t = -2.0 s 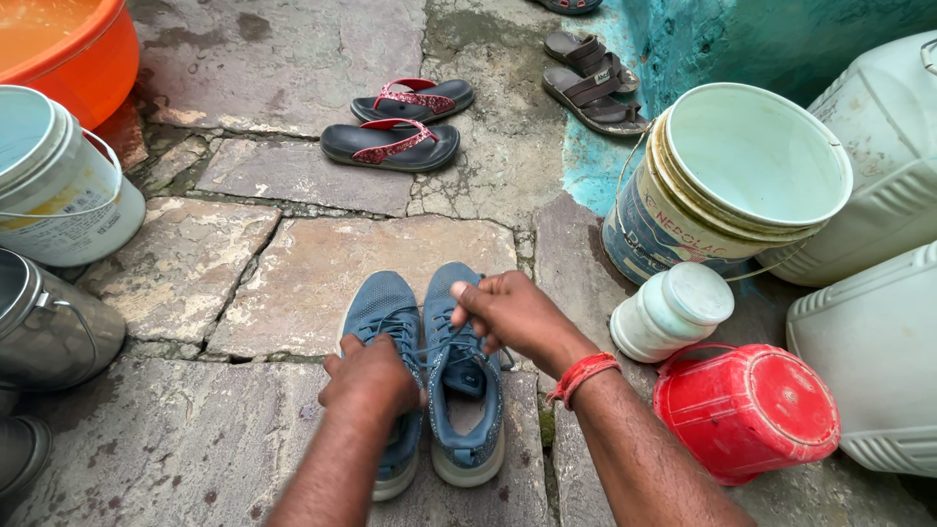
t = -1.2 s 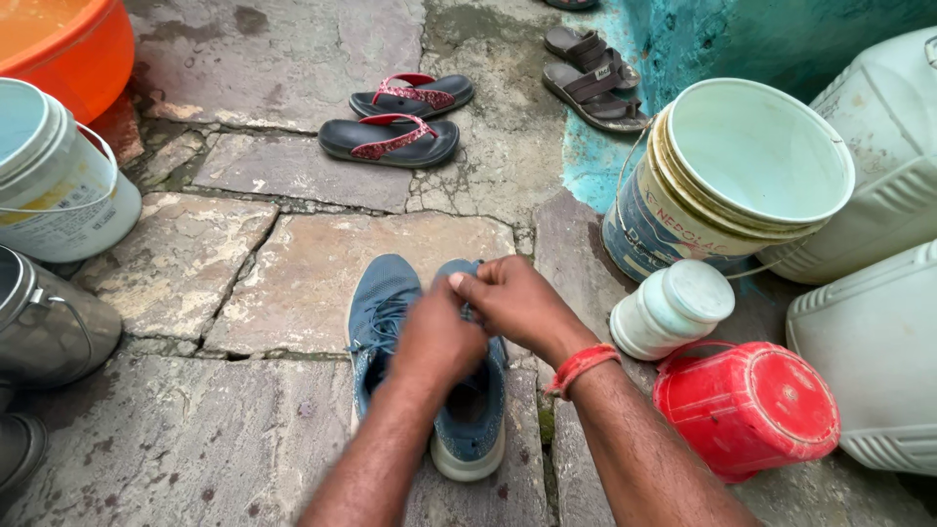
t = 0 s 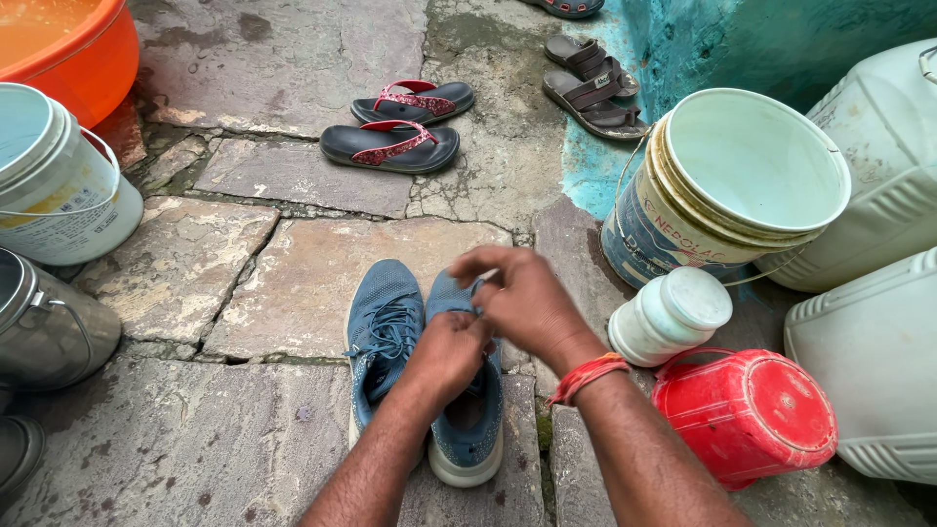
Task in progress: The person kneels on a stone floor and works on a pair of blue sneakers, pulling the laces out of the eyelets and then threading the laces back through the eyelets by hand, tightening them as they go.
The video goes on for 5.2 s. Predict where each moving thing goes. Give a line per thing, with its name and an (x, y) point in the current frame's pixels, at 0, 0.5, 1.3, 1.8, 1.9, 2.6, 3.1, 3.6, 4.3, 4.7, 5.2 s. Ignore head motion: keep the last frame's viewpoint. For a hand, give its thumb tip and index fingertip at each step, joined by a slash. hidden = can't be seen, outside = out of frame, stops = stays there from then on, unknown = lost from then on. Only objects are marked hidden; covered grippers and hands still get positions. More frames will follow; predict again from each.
blue shoelace: (476, 315) (487, 306) (477, 335) (473, 330) (474, 330) (470, 336) (455, 334) (459, 338) (468, 345) (460, 348) (456, 349)
left hand: (486, 321)/(492, 343) (481, 300)/(488, 317) (469, 317)/(470, 322) (465, 316)/(471, 320) (465, 315)/(471, 319) (462, 318)/(468, 320) (420, 300)/(435, 314) (433, 315)/(426, 283) (454, 349)/(461, 344) (449, 354)/(445, 353) (427, 337)/(419, 343)
right hand: (475, 296)/(457, 282) (485, 322)/(481, 312) (516, 353)/(515, 339) (469, 345)/(482, 341) (469, 343)/(482, 340) (472, 345)/(484, 342) (467, 344)/(464, 339) (475, 353)/(479, 359) (477, 338)/(481, 351) (466, 350)/(483, 358) (480, 363)/(501, 369)

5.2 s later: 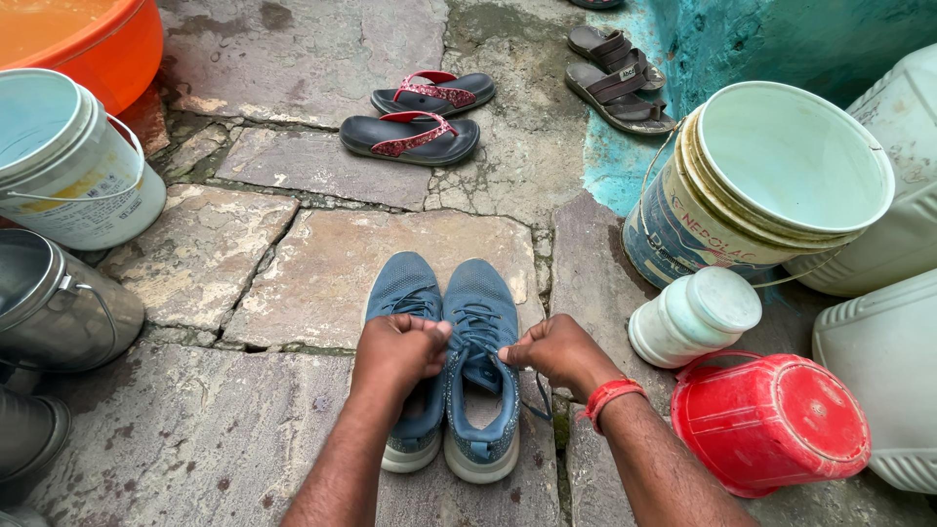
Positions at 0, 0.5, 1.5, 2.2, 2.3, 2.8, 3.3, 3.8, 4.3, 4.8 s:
blue shoelace: (476, 341) (493, 346) (497, 324) (480, 338) (481, 339) (477, 342) (475, 340) (473, 341) (481, 343) (486, 340)
left hand: (448, 328)/(439, 334) (483, 324)/(477, 330) (493, 338)/(501, 341) (470, 331)/(464, 308) (480, 342)/(456, 305) (483, 352)/(449, 308) (482, 352)/(460, 332) (482, 353)/(463, 336) (477, 354)/(466, 338) (487, 356)/(478, 349)
right hand: (500, 356)/(521, 363) (508, 358)/(527, 360) (507, 307)/(507, 286) (487, 350)/(486, 342) (489, 348)/(484, 338) (489, 349)/(483, 333) (487, 347)/(484, 333) (485, 346)/(481, 336) (485, 348)/(493, 361) (494, 337)/(491, 345)

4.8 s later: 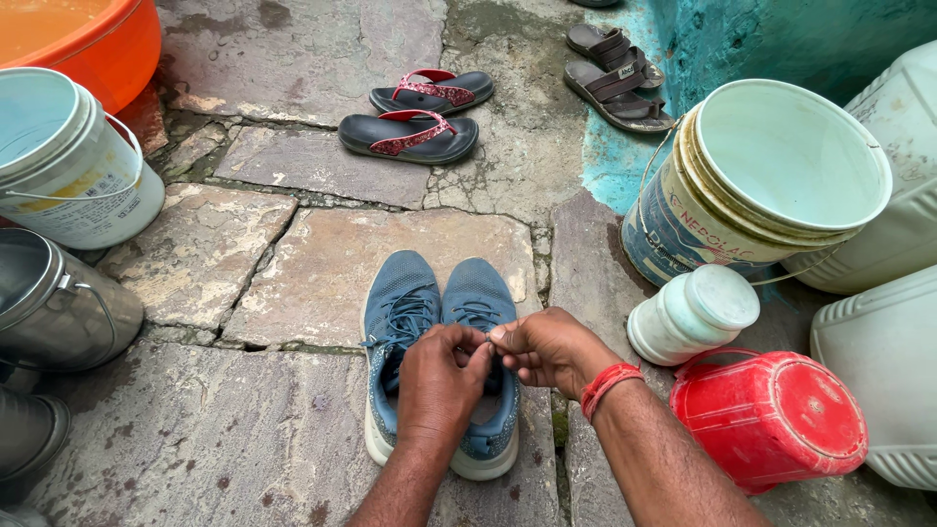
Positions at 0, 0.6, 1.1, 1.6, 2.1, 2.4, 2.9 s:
left hand: (488, 353)/(479, 346) (482, 343)/(468, 348) (451, 358)/(448, 359) (456, 360)/(452, 350) (428, 318)/(420, 323) (402, 310)/(406, 307) (408, 350)/(385, 318)
right hand: (495, 334)/(492, 342) (491, 338)/(489, 336) (510, 336)/(509, 321) (513, 337)/(512, 321) (511, 301)/(513, 297) (491, 310)/(491, 299) (411, 389)/(421, 320)

